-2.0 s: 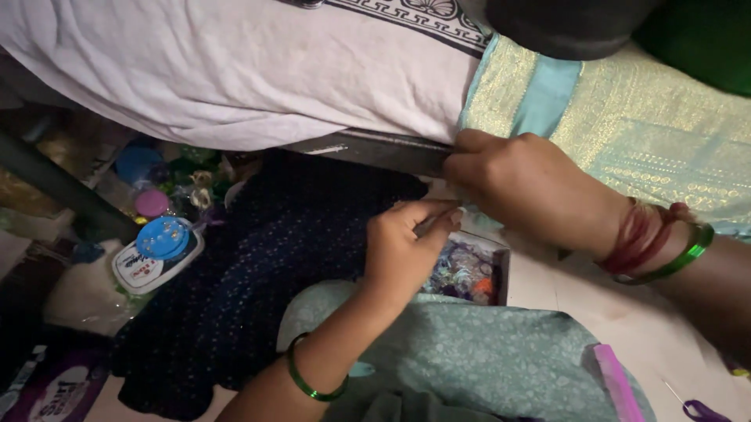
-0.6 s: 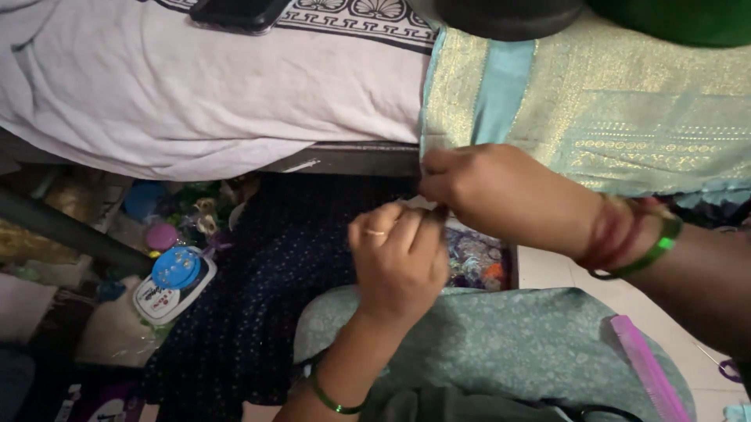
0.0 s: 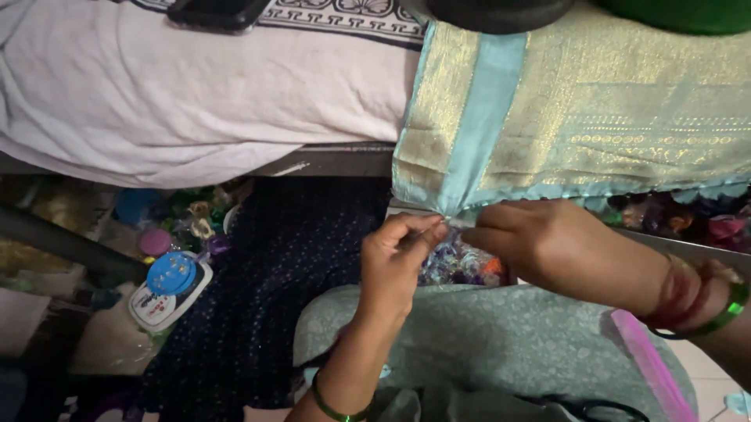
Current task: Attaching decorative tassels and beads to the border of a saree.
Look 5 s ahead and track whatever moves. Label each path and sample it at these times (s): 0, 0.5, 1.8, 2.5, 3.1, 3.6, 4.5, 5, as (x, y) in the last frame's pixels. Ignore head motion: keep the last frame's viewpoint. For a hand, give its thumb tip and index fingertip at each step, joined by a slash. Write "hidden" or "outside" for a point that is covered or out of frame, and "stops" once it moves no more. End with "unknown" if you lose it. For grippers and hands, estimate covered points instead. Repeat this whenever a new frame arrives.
light blue thread tassel: (453, 225) (434, 231) (449, 222) hidden hidden hidden (466, 230) (456, 231)
left hand: (440, 229)/(438, 220) (447, 230)/(443, 218) (436, 209)/(428, 204) (460, 226)/(456, 220) (457, 223)/(452, 218) (457, 238)/(458, 234) (451, 231)/(460, 217) (434, 210)/(432, 212)
right hand: (501, 249)/(465, 230) (460, 208)/(443, 193) (462, 212)/(462, 214) (487, 230)/(479, 212) (474, 227)/(465, 203) (478, 201)/(478, 192) (480, 233)/(478, 223) (498, 235)/(472, 223)

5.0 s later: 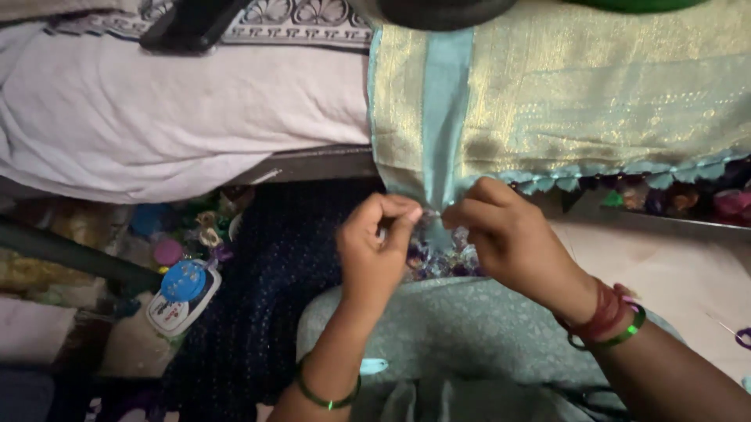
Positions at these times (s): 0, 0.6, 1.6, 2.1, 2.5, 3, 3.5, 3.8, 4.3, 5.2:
light blue and gold saree: (516, 96) (508, 98) (516, 98) (514, 96) (516, 95) (511, 95) (443, 143) (494, 117) (487, 105) (498, 93)
black-handled scissors: (581, 394) (581, 394) (581, 394) (581, 394) (581, 394) (582, 394) (583, 394) (593, 407) (610, 370) (570, 313)
light blue thread tassel: (435, 230) hidden (455, 235) (463, 232) (454, 237) (438, 222) (439, 206) (437, 200) (400, 212) (393, 212)
left hand: (413, 211)/(412, 213) (434, 225)/(434, 219) (449, 231)/(441, 222) (452, 228)/(447, 221) (428, 213)/(422, 217) (432, 239)/(431, 234) (409, 222)/(406, 221) (416, 217)/(411, 216) (392, 210)/(389, 216) (384, 193)/(391, 183)
right hand: (478, 232)/(450, 222) (451, 220)/(443, 200) (468, 233)/(457, 214) (478, 223)/(474, 218) (471, 217)/(482, 218) (456, 263)/(450, 251) outside/(623, 412) outside/(613, 410) (709, 421)/(711, 398) (602, 347)/(599, 339)

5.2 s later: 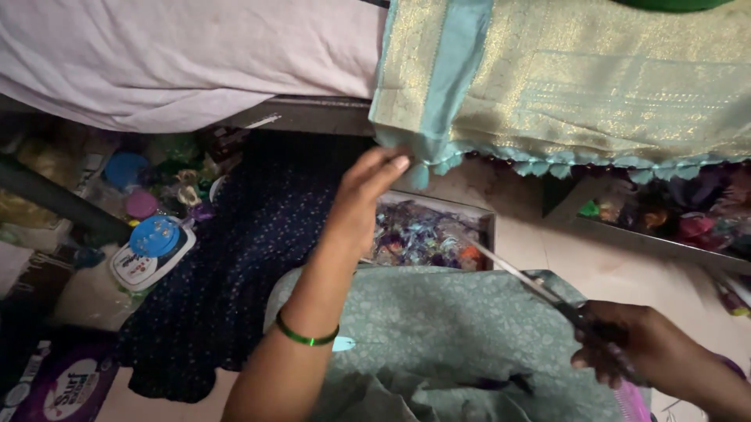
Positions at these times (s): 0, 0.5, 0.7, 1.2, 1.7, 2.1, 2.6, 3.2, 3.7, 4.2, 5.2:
light blue and gold saree: (526, 80) (549, 69) (552, 70) (560, 73) (552, 73) (538, 81) (572, 78) (578, 94) (522, 161) (522, 161) (560, 105)
black-handled scissors: (563, 307) (590, 256) (563, 245) (540, 227) (569, 258) (562, 321) (555, 392) stops
light blue thread tassel: (418, 175) (424, 178) (415, 178) (421, 179) (471, 212) stops
purple thread bundle with needle: (322, 306) (322, 306) (322, 306) (322, 306) (322, 306) (322, 306) (322, 306) (322, 306) (322, 306) (427, 305) (449, 254)
left hand: (401, 164)/(407, 156) (439, 181)/(447, 185) (432, 188)/(441, 188) (434, 190)/(436, 192) (437, 213)/(429, 185) (426, 177)/(425, 156) (438, 183)/(429, 158) (436, 180)/(425, 147) (358, 245)/(357, 239) (460, 310)/(457, 303) (423, 186)/(426, 170)
right hand: (588, 344)/(585, 336) (599, 317)/(622, 295) (589, 295)/(604, 266) (544, 273)/(560, 228) (584, 304)/(601, 286) (650, 381)/(647, 372) (455, 218)/(434, 208) (490, 171)/(471, 164) (490, 273)/(481, 281) (492, 326)/(484, 300) (473, 229)/(470, 226)

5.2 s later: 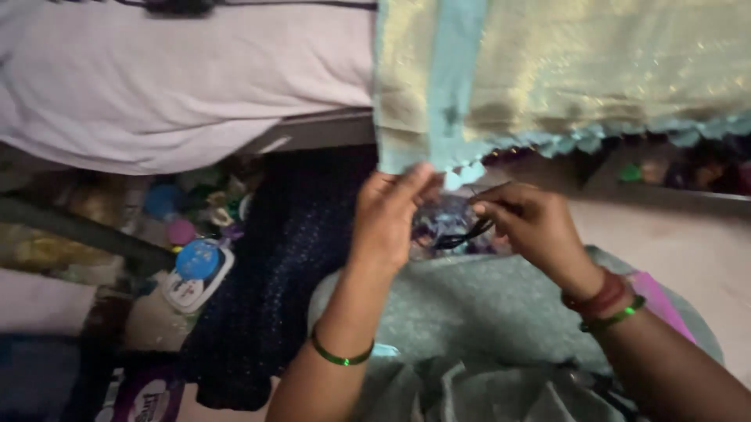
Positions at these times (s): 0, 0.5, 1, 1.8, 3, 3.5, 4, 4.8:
light blue and gold saree: (534, 68) (524, 71) (527, 81) (532, 63) (540, 77) (562, 67) (564, 71) (576, 65)
purple thread bundle with needle: (464, 236) (460, 228) (453, 227) (458, 219) (541, 99) (448, 247) (439, 205) (449, 216)
left hand: (422, 169)/(426, 153) (434, 188)/(436, 173) (434, 182)/(448, 200) (431, 171)/(451, 173) (437, 179)/(454, 183) (451, 196)/(462, 198) (431, 198)/(427, 180) (439, 183)/(445, 178)
right hand: (482, 208)/(479, 206) (465, 195)/(454, 193) (450, 202)/(445, 190) (469, 165)/(477, 162) unknown

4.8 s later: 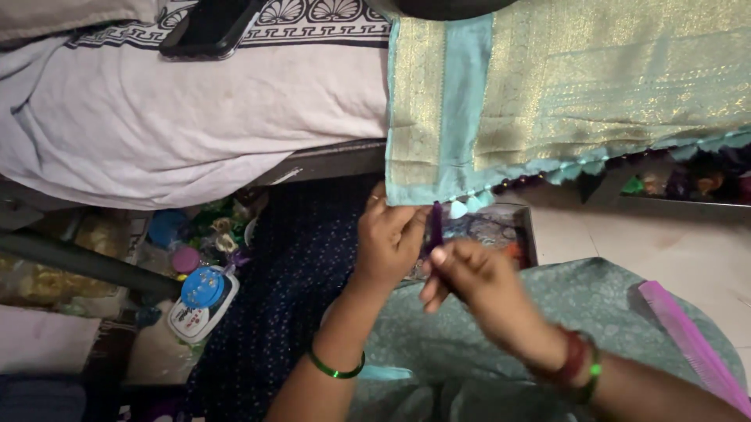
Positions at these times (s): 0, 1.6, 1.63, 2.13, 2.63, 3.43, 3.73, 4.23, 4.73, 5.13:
light blue and gold saree: (546, 94) (577, 88) (583, 88) (587, 81) (592, 74) (528, 90) (519, 78) (523, 84) (531, 81) (537, 82)
purple thread bundle with needle: (437, 230) hidden hidden hidden hidden (420, 221) (427, 232) (427, 239) (419, 242) (412, 245)
left hand: (425, 205)/(430, 199) (438, 210)/(441, 204) (439, 211)/(441, 204) (430, 204)/(432, 197) (431, 201)/(433, 195) (407, 197)/(414, 193) (424, 195)/(435, 196) (421, 196)/(438, 198) (428, 200)/(427, 204) (429, 210)/(435, 212)
right hand: (439, 254)/(426, 270) outside outside unknown

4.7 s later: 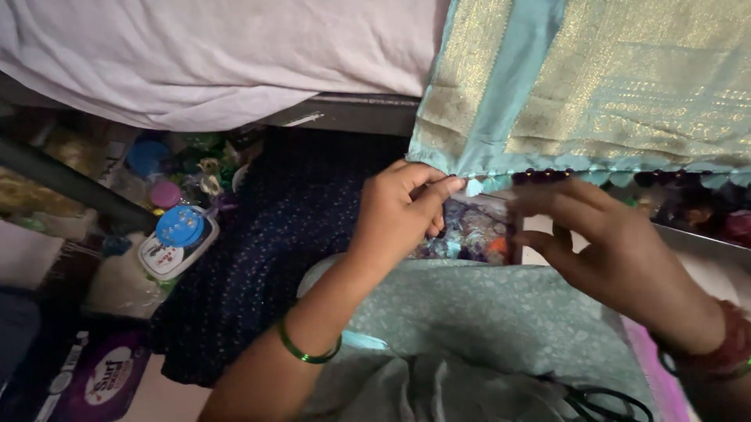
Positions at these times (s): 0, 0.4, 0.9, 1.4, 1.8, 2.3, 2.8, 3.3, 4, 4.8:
light blue and gold saree: (596, 82) (604, 84) (605, 72) (604, 74) (605, 78) (606, 85) (601, 75) (598, 81) (579, 72) (582, 73)
purple thread bundle with needle: (436, 227) (430, 228) (432, 229) (435, 229) (437, 229) hidden hidden hidden (449, 223) (466, 211)
left hand: (457, 185)/(453, 190) (456, 196)/(460, 199) (448, 190)/(454, 190) (442, 185)/(442, 168) (455, 189)/(461, 184) (446, 190)/(445, 177) (453, 190)/(453, 186) (443, 191)/(437, 183) (449, 192)/(445, 182) (435, 188)/(428, 178)
right hand: (535, 240)/(524, 204) (506, 193)/(491, 176) (456, 181)/(419, 175) (448, 155)/(441, 142) (471, 199)/(460, 172) (469, 191)/(450, 180) (469, 145)/(466, 129) (466, 186)/(440, 173) (468, 182)/(462, 181) (465, 183)/(463, 189)

